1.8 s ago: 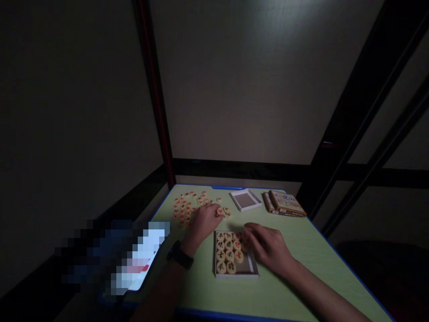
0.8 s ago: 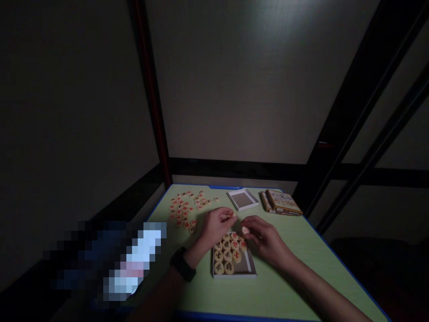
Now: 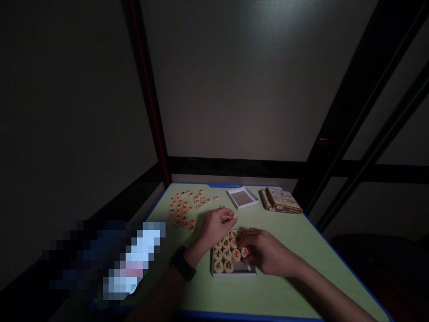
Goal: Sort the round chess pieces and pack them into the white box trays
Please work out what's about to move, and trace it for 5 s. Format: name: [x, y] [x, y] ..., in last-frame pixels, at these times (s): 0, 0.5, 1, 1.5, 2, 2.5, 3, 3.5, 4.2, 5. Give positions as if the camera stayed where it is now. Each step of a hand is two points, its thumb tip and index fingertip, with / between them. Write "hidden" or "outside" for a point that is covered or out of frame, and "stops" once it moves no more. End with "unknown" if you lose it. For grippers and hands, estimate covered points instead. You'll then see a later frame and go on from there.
round wooden chess piece: hidden hidden hidden hidden [233, 219] [236, 227] [244, 252] stops
left hand: [234, 219]/[234, 217] [235, 220]/[235, 217] [235, 221]/[235, 217] [235, 221]/[236, 218] [236, 223]/[236, 218] [244, 236]/[237, 230] [235, 215]/[235, 228] [235, 216]/[236, 229] [232, 212]/[235, 225] [211, 214]/[215, 211]
right hand: [251, 259]/[243, 257] [251, 259]/[241, 253] [243, 262]/[240, 253] [250, 261]/[244, 254] [248, 251]/[248, 245] [241, 236]/[235, 230] [246, 257]/[244, 261] [252, 261]/[246, 255] [251, 262]/[250, 255] [249, 262]/[252, 256]

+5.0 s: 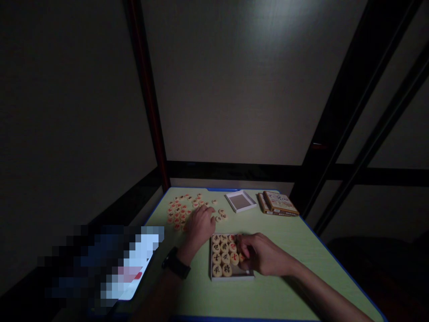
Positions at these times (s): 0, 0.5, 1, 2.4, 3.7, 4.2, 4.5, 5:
round wooden chess piece: hidden [206, 227] hidden [237, 229] [244, 267] stops
left hand: [210, 218]/[214, 215] [194, 224]/[198, 220] [203, 225]/[208, 226] [239, 229]/[235, 229] [221, 225]/[224, 230] [200, 220]/[202, 221] [185, 238]/[192, 229] [191, 218]/[190, 221]
right hand: [247, 266]/[250, 259] [235, 240]/[250, 248] [239, 229]/[250, 242] [237, 238]/[234, 223] [245, 287]/[240, 273] [246, 289]/[239, 278] [244, 261]/[239, 253] [242, 236]/[242, 238]

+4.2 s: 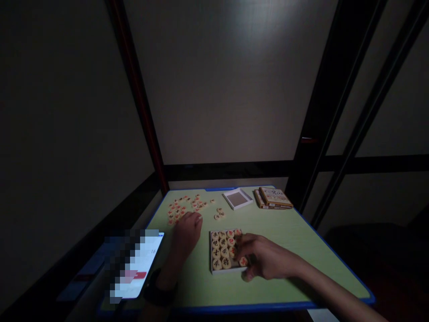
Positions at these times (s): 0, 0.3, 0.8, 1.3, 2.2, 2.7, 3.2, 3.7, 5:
round wooden chess piece: hidden hidden hidden hidden [236, 220] [242, 258] stops
left hand: [199, 220]/[202, 220] [186, 238]/[192, 229] [190, 219]/[190, 221] [194, 207]/[198, 207] [234, 227]/[236, 220] [222, 222]/[228, 220] [221, 221]/[227, 221] [220, 220]/[226, 218] [219, 218]/[224, 217]
right hand: [245, 280]/[238, 270] [241, 254]/[236, 247] [239, 231]/[240, 233] [239, 225]/[238, 226] [240, 229]/[234, 225] [238, 273]/[235, 267] [243, 282]/[235, 266] [243, 284]/[233, 265] [241, 282]/[238, 269]

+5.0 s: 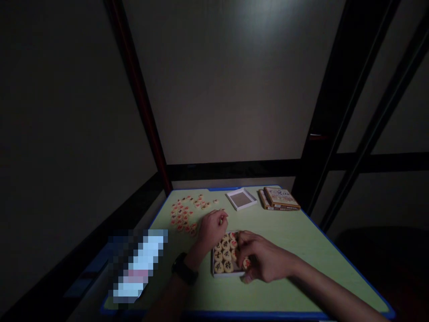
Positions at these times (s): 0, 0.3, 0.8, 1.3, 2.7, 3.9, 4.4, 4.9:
round wooden chess piece: hidden hidden hidden hidden [223, 222] [238, 264] stops
left hand: [221, 219]/[226, 218] [197, 208]/[200, 209] [178, 217]/[183, 219] [180, 215]/[183, 219] [219, 227]/[226, 218] [229, 225]/[230, 226] [228, 221]/[228, 228] [186, 211]/[188, 210]
right hand: [243, 287]/[240, 273] [240, 273]/[243, 266] [238, 235]/[254, 248] [238, 233]/[253, 247] [239, 234]/[236, 231] [234, 287]/[236, 265] [234, 286]/[240, 271] [236, 260]/[240, 261]

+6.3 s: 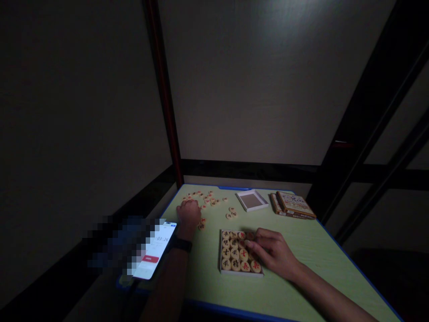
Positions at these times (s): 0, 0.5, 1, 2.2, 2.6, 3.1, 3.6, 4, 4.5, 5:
white box tray with chess pieces: [241, 253] [241, 253] [241, 253] [241, 253] [241, 253] [241, 253] [241, 253] [241, 253] [251, 242] [250, 242]
round wooden chess piece: hidden [242, 218] [246, 228] hidden hidden [246, 264] [246, 264] [247, 265] hidden hidden
left hand: [197, 207]/[196, 207] [246, 222]/[245, 217] [254, 241]/[248, 227] [232, 218]/[230, 227] [230, 218]/[228, 226] [230, 220]/[228, 226] [230, 219]/[229, 226] [229, 217]/[229, 225] [233, 219]/[233, 223] [246, 234]/[243, 220]
right hand: [248, 243]/[255, 256] [253, 233]/[249, 219] [249, 239]/[244, 236] [240, 271]/[245, 271] [240, 277]/[245, 274] [244, 276]/[247, 270] [244, 278]/[246, 268] [256, 296]/[237, 242] [265, 274]/[244, 228] [263, 273]/[245, 224]

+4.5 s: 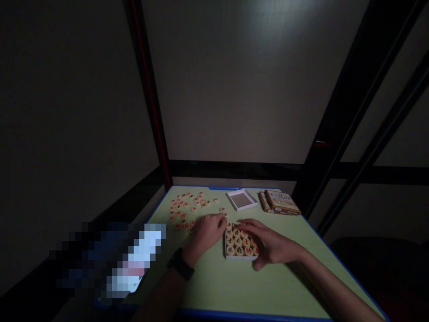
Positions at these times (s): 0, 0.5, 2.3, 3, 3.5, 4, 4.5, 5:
printed chess box lid: [282, 200] [282, 200] [282, 196] [243, 227] [240, 230] [241, 236] [242, 240] [243, 242]
left hand: [224, 219]/[224, 224] [237, 234]/[234, 220] [233, 222]/[233, 218] [222, 211]/[225, 219] [221, 210]/[224, 218] [226, 220]/[231, 222] [231, 253]/[234, 226] [229, 260]/[234, 223]
right hand: [255, 273]/[235, 228] [253, 272]/[236, 224] [277, 200]/[281, 195] [229, 234]/[235, 224] [226, 229]/[234, 226] [234, 248]/[237, 242] [252, 232]/[248, 223] [250, 233]/[249, 222]

